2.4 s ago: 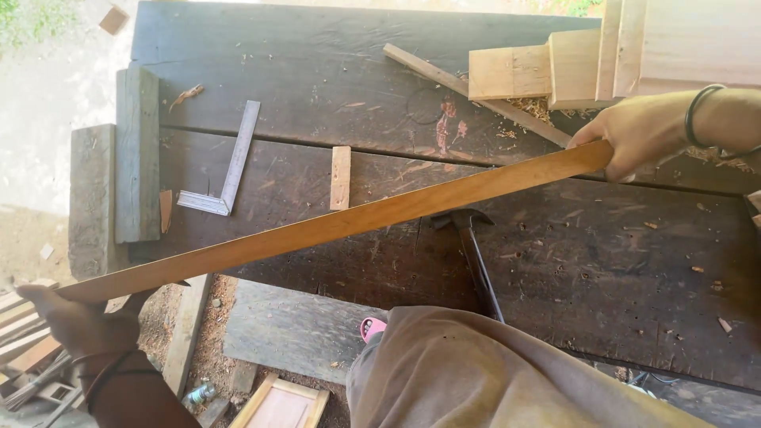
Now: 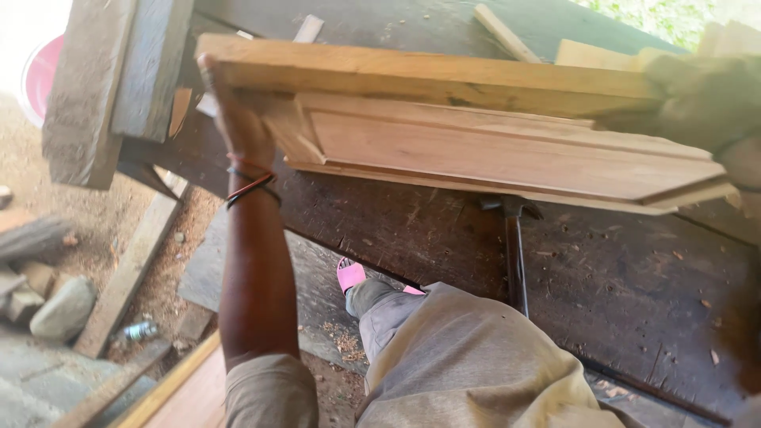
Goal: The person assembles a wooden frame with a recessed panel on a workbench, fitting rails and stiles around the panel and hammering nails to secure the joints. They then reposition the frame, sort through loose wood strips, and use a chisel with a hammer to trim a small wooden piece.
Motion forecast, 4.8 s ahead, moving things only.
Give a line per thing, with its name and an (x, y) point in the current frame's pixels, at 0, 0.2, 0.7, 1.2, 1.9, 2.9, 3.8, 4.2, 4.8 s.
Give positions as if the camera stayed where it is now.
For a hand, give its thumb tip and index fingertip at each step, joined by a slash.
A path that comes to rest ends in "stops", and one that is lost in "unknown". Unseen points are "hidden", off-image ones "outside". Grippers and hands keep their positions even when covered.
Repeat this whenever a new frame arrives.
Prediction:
wooden frame with pinkish panel: (487, 149) (500, 157) (505, 161) (563, 172) (654, 170) (679, 203) (679, 206) (672, 210) (668, 210)
long wooden stile: (464, 77) (505, 93) (537, 108) (573, 117) outside (706, 140) (741, 180) (725, 186) (718, 190)
short wooden rail with tenons: (684, 193) (699, 197) outside outside (746, 163) (735, 170) (676, 164) (670, 168) (671, 167)
left hand: (205, 68)/(215, 48) (205, 70)/(209, 49) (188, 72)/(212, 50) (609, 160)/(640, 85) (723, 146)/outside (709, 127)/(681, 114) (722, 158)/outside (708, 160)/(736, 120) (705, 158)/(750, 110)

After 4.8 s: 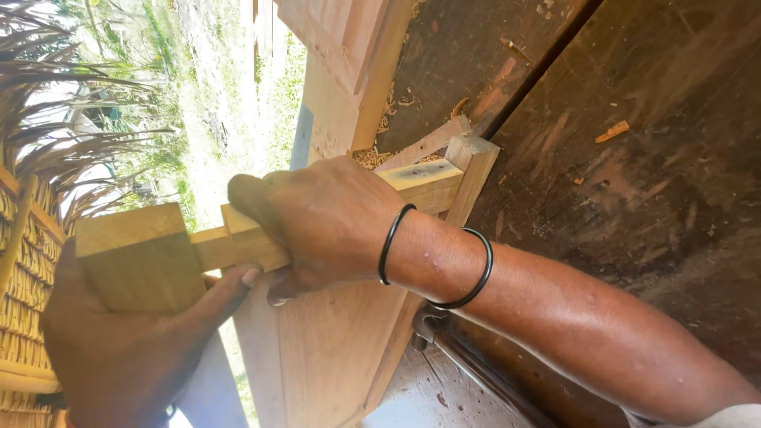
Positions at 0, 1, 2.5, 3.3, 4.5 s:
wooden frame with pinkish panel: (327, 351) (321, 353) outside outside outside
long wooden stile: (208, 392) (172, 374) outside outside outside
short wooden rail with tenons: (339, 214) (328, 205) (249, 262) outside outside
left hand: (245, 273)/(149, 226) (214, 260)/(149, 191) (88, 300)/(1, 239) outside/(149, 378) outside
right hand: (279, 300)/(257, 210) (259, 292)/(252, 186) (191, 362)/(110, 199) outside/(499, 411) outside

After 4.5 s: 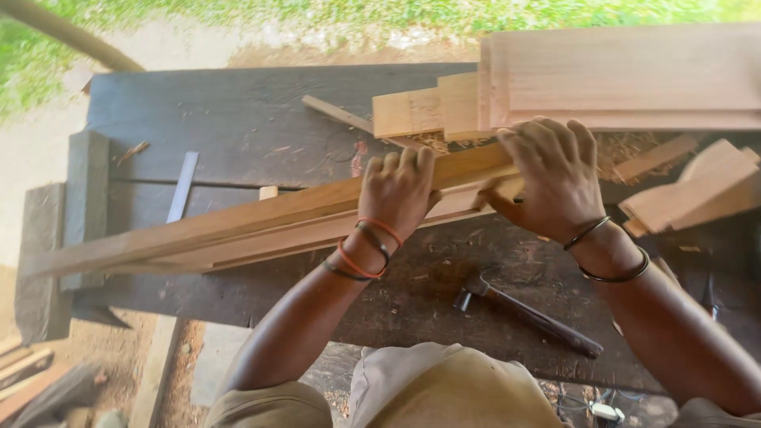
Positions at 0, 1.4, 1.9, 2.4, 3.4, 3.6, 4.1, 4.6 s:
wooden frame with pinkish panel: (315, 235) (348, 220) (358, 216) (371, 239) (375, 250) (378, 252) (387, 269) (376, 263)
long wooden stile: (297, 208) (284, 181) (331, 167) (333, 168) (341, 178) (348, 180) (355, 196) (358, 201)
short wooden rail with tenons: (502, 190) (472, 186) (415, 186) (464, 184) (474, 192) (483, 196) (501, 219) (517, 224)
left hand: (440, 196)/(420, 163) (87, 232)/(112, 220) (103, 206)/(127, 196) (167, 190)/(187, 209) (215, 200)/(221, 219) (218, 206)/(222, 225) (232, 223)/(226, 256) (233, 218)/(211, 239)

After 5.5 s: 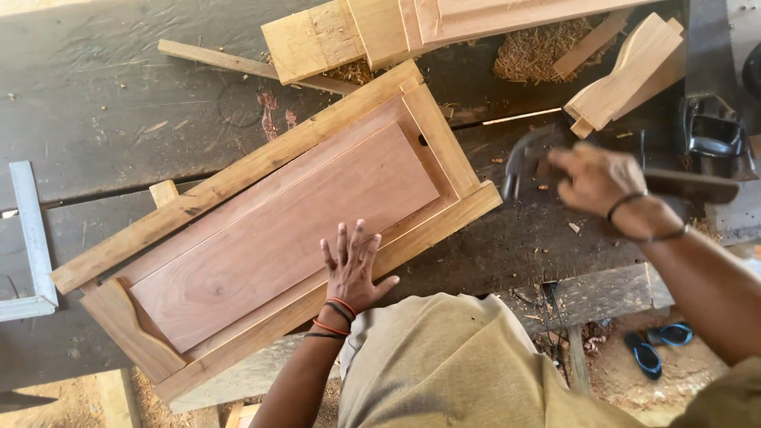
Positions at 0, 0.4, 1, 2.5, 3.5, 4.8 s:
wooden frame with pinkish panel: (283, 235) (290, 231) (289, 227) (284, 220) (286, 220) (304, 223)
short wooden rail with tenons: (441, 140) (441, 140) (441, 140) (441, 140) (460, 134) (467, 125)
claw hammer: (612, 176) (574, 102) (562, 114) (575, 129) (546, 164) (546, 164)
left hand: (394, 276)/(373, 231) (377, 242)/(349, 198) (377, 241)/(350, 197) (375, 245)/(350, 200) (364, 149)/(341, 131) (358, 141)/(342, 150)
right hand: (563, 184)/(549, 164) (530, 133)/(510, 126) (534, 146)/(516, 146) (536, 155)/(517, 143) (445, 159)/(472, 144) (434, 140)/(461, 112)

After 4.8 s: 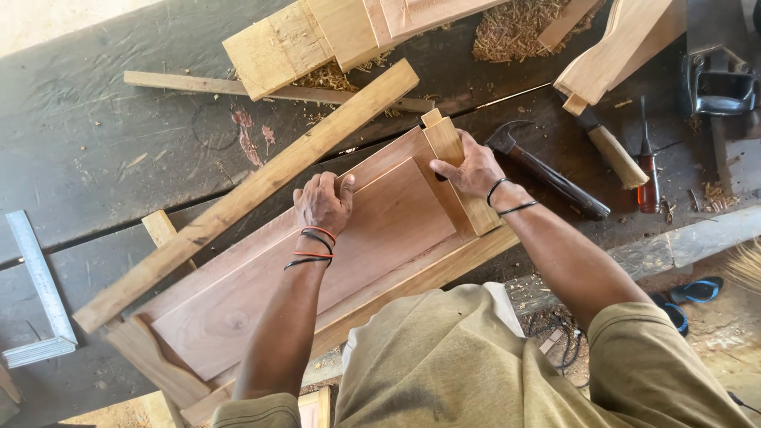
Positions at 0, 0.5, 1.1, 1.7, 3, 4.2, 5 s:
claw hammer: (547, 175) (547, 175) (547, 175) (547, 175) (550, 169) (599, 118) (588, 147)
left hand: (351, 176)/(335, 185) (350, 175)/(334, 185) (350, 175)/(335, 185) (349, 176)/(339, 178) (431, 128)/(400, 127) (446, 111)/(414, 123) (441, 109)/(410, 125)
right hand: (429, 166)/(454, 129) (430, 157)/(450, 119) (429, 165)/(448, 121) (437, 172)/(465, 140) (528, 178)/(536, 156) (534, 157)/(522, 141) (532, 183)/(519, 168)

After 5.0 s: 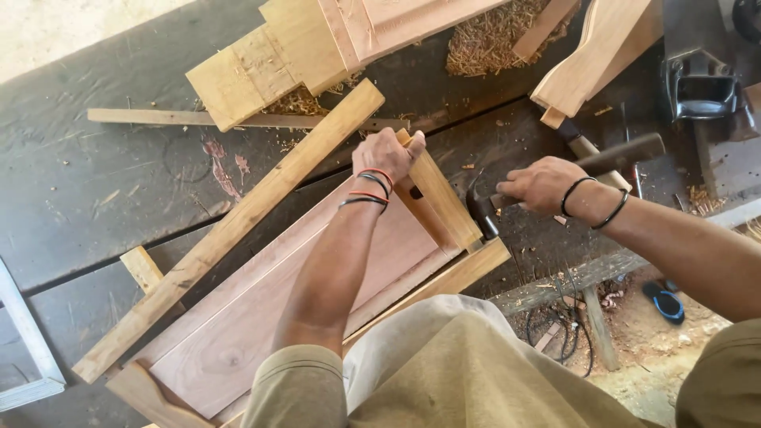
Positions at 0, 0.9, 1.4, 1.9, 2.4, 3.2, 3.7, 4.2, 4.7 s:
wooden frame with pinkish panel: (297, 295) (292, 300) (277, 310) (292, 314) (306, 313) (310, 281) (307, 285) (299, 307) (311, 313)
short wooden rail with tenons: (439, 193) (433, 187) (409, 199) (411, 205) (431, 210) (474, 162) (453, 177) (436, 168) (436, 168)
claw hammer: (559, 178) (557, 175) (508, 212) (460, 301) stops
left hand: (419, 133)/(390, 149) (413, 129)/(385, 140) (329, 251)/(292, 237) outside outside outside (189, 419)/outside (199, 410)/outside (200, 412)/outside
right hand: (518, 200)/(504, 185) (521, 182)/(514, 158) (509, 189)/(524, 169) (404, 196)/(440, 171) (427, 200)/(438, 178) (466, 151)/(495, 110) (439, 158)/(469, 124) (411, 184)/(449, 171) (430, 172)/(462, 174)

